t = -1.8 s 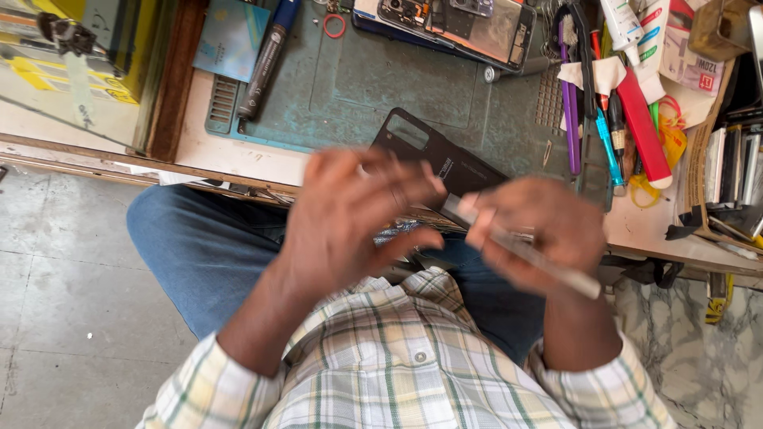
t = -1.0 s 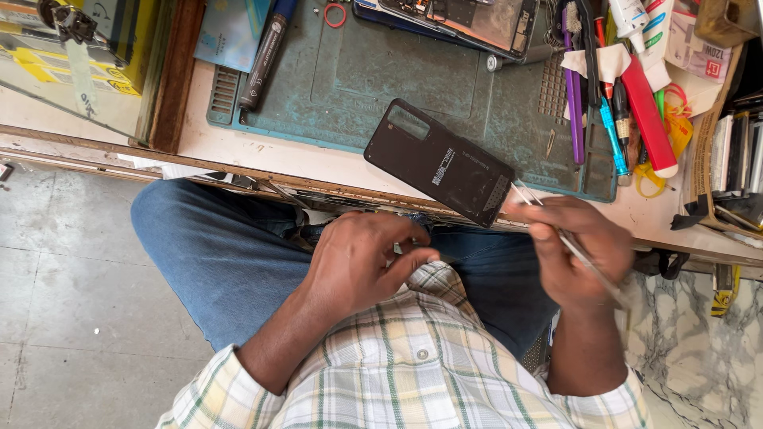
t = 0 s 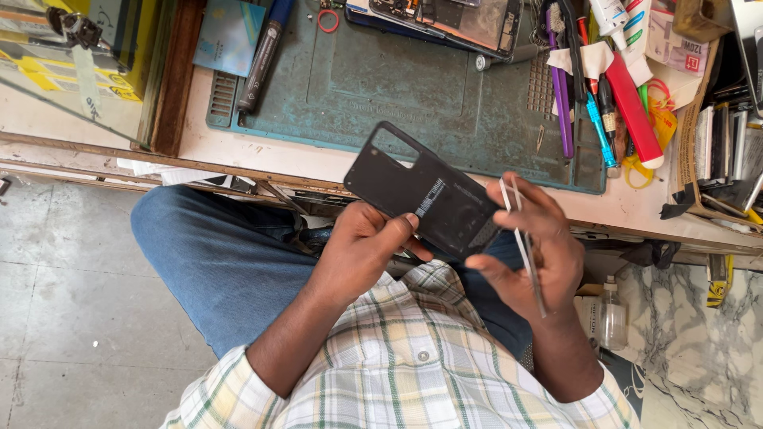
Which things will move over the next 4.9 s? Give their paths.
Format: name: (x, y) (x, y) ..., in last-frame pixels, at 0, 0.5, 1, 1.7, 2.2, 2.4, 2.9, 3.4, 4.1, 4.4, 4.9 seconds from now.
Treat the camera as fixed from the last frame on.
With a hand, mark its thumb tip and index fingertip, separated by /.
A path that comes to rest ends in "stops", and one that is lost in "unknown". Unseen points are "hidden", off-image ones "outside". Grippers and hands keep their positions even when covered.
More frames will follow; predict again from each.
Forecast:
black phone back cover: (423, 192) (454, 201) (468, 180) (457, 116) (452, 94) stops
metal tweezers: (526, 244) (547, 259) (557, 241) (561, 141) (531, 158) (528, 168) (521, 173) (510, 176) (516, 174) (507, 175) (507, 166)
left hand: (417, 217)/(436, 228) (417, 230)/(435, 242) (438, 242)/(435, 238) (406, 116)/(395, 59) (397, 105)/(412, 18) (397, 105)/(417, 15) (400, 106)/(417, 18) stops
right hand: (470, 256)/(506, 219) (503, 233)/(529, 228) (514, 209)/(542, 206) (528, 132)/(537, 101) (498, 156)/(511, 139) (491, 160)/(506, 149) (483, 164)/(497, 157) (473, 168)/(491, 162) (478, 163)/(494, 162) (468, 169)/(484, 161) (467, 165)/(481, 150)

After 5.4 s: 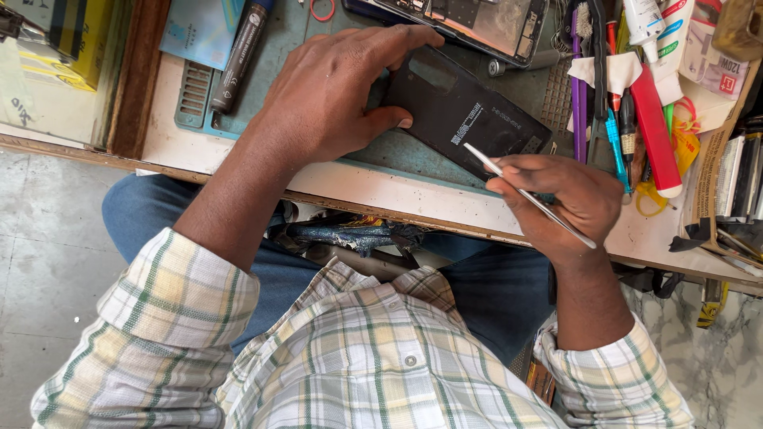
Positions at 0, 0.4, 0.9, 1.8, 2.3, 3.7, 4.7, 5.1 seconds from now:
metal tweezers: (531, 195) (518, 198) (500, 190) (504, 196) (508, 196) (493, 189) (495, 199) (522, 173)
left hand: (407, 120)/(435, 34) (408, 121)/(435, 35) (408, 118)/(434, 32) (409, 119)/(435, 33) (410, 120)/(435, 35) (407, 116)/(432, 32) (428, 158)/(428, 147) (409, 87)/(380, 102)
right hand: (494, 180)/(513, 173) (478, 182)/(498, 178) (459, 180)/(476, 174) (463, 175)/(481, 178) (466, 173)/(485, 177) (451, 176)/(468, 169) (452, 194)/(474, 173) (486, 160)/(497, 149)

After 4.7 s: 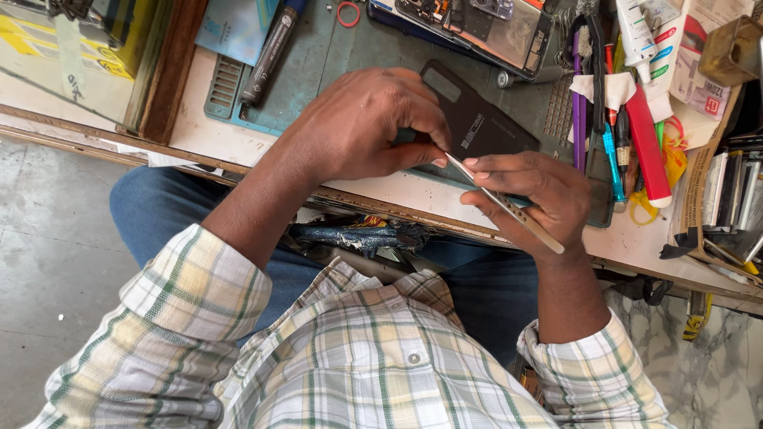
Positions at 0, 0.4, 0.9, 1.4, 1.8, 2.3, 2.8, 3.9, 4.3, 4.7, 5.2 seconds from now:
metal tweezers: (504, 203) (530, 179) (514, 191) (516, 198) (508, 193) (519, 190) (512, 191) (488, 194) (491, 192) (504, 193) (487, 189)
left hand: (442, 161)/(442, 150) (427, 93)/(398, 106) (419, 105)/(417, 56) (414, 126)/(446, 50) stops
right hand: (462, 197)/(485, 177) (496, 165)/(506, 156) (476, 170)/(490, 164) (476, 176)/(493, 174) (470, 176)/(482, 175) (479, 171)/(492, 169) (476, 175)/(490, 172) (448, 176)/(460, 172) (454, 172)/(469, 170) (461, 170)/(481, 171) (447, 169)/(462, 167)

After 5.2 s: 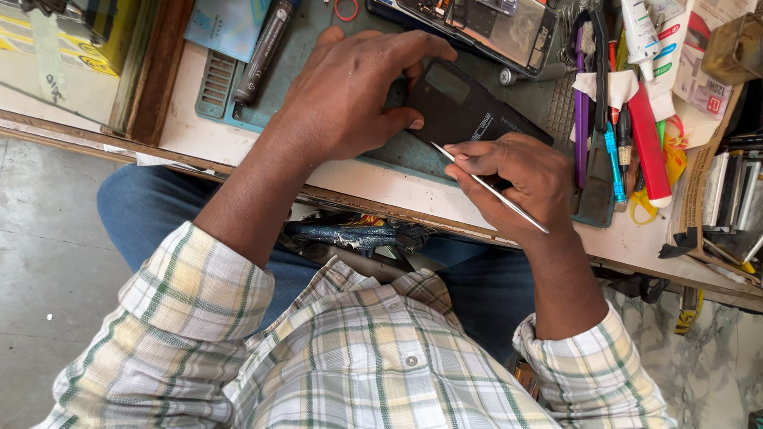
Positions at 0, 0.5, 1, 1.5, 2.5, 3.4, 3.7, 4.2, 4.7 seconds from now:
black phone back cover: (478, 123) (479, 122) (471, 131) (471, 131) (441, 134) (435, 152) stops
metal tweezers: (490, 188) (506, 189) (513, 191) (541, 181) (533, 171) (565, 185) (553, 193) (543, 194) (525, 191)
left hand: (415, 124)/(448, 53) (413, 126)/(445, 53) (446, 152)/(455, 116) (447, 125)/(408, 117) (465, 209)/(410, 128) (457, 214)/(458, 156) (456, 217)/(459, 163) stops
right hand: (450, 168)/(465, 166) (466, 165)/(483, 160) (471, 172)/(495, 162) (514, 162)/(533, 150) (497, 154)/(502, 135) (534, 174)/(540, 153) (520, 182)/(529, 173) (506, 179)/(520, 175) (494, 178)/(505, 171)

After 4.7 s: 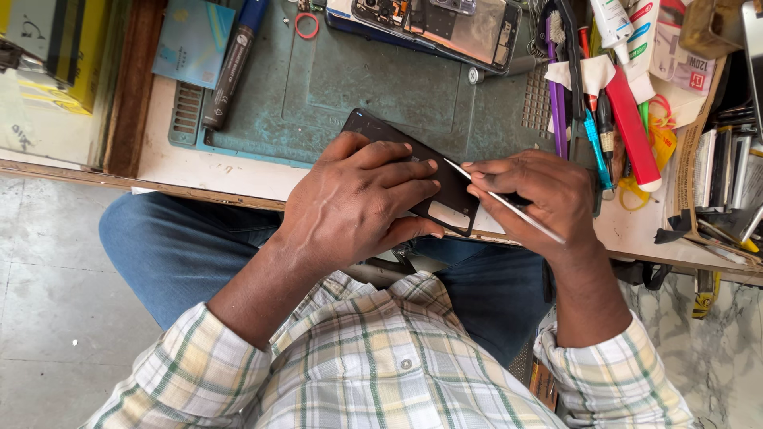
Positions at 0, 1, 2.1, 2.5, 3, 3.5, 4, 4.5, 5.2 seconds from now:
metal tweezers: (504, 200) (500, 227) (524, 196) (516, 199) (509, 201) (506, 203) (509, 198) (503, 228) (547, 209)
left hand: (439, 236)/(431, 182) (431, 204)/(430, 184) (435, 211)/(418, 196) (431, 210)/(404, 210) (428, 206)/(407, 203) (430, 206)/(403, 210) (429, 203)/(412, 196) (434, 203)/(426, 183) (426, 233)/(420, 196)
right hand: (472, 189)/(482, 182) (464, 227)/(473, 210) (480, 184)/(494, 177) (475, 185)/(491, 180) (469, 185)/(486, 181) (465, 186)/(481, 185) (473, 181)/(488, 173) (462, 226)/(476, 208) (506, 190)/(520, 185)

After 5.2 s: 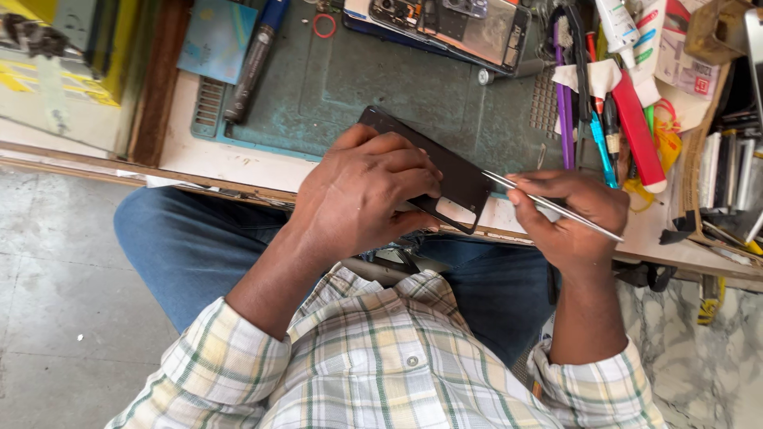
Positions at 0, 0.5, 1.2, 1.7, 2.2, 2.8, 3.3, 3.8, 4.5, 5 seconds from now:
black phone back cover: (422, 169) (421, 170) (420, 170) (418, 170) (416, 169) (418, 170) (423, 176) (424, 177) (460, 171) (470, 124)
metal tweezers: (553, 206) (513, 194) (504, 190) (505, 186) (520, 183) (506, 185) (518, 191) (529, 192) (534, 182) (479, 188)
left hand: (435, 227)/(430, 191) (434, 224)/(427, 195) (432, 222)/(426, 196) (432, 220)/(422, 196) (433, 219)/(422, 195) (435, 223)/(429, 198) (383, 203)/(359, 157) (382, 199)/(344, 175) (409, 196)/(376, 172) (408, 189)/(385, 97)
right hand: (513, 188)/(527, 183) (474, 178)/(488, 175) (467, 173)/(480, 169) (462, 172)/(478, 165) (475, 170)/(488, 162) (460, 176)/(471, 158) (464, 186)/(476, 155) (479, 185)/(489, 156) (494, 167)/(508, 142) (435, 171)/(440, 159)

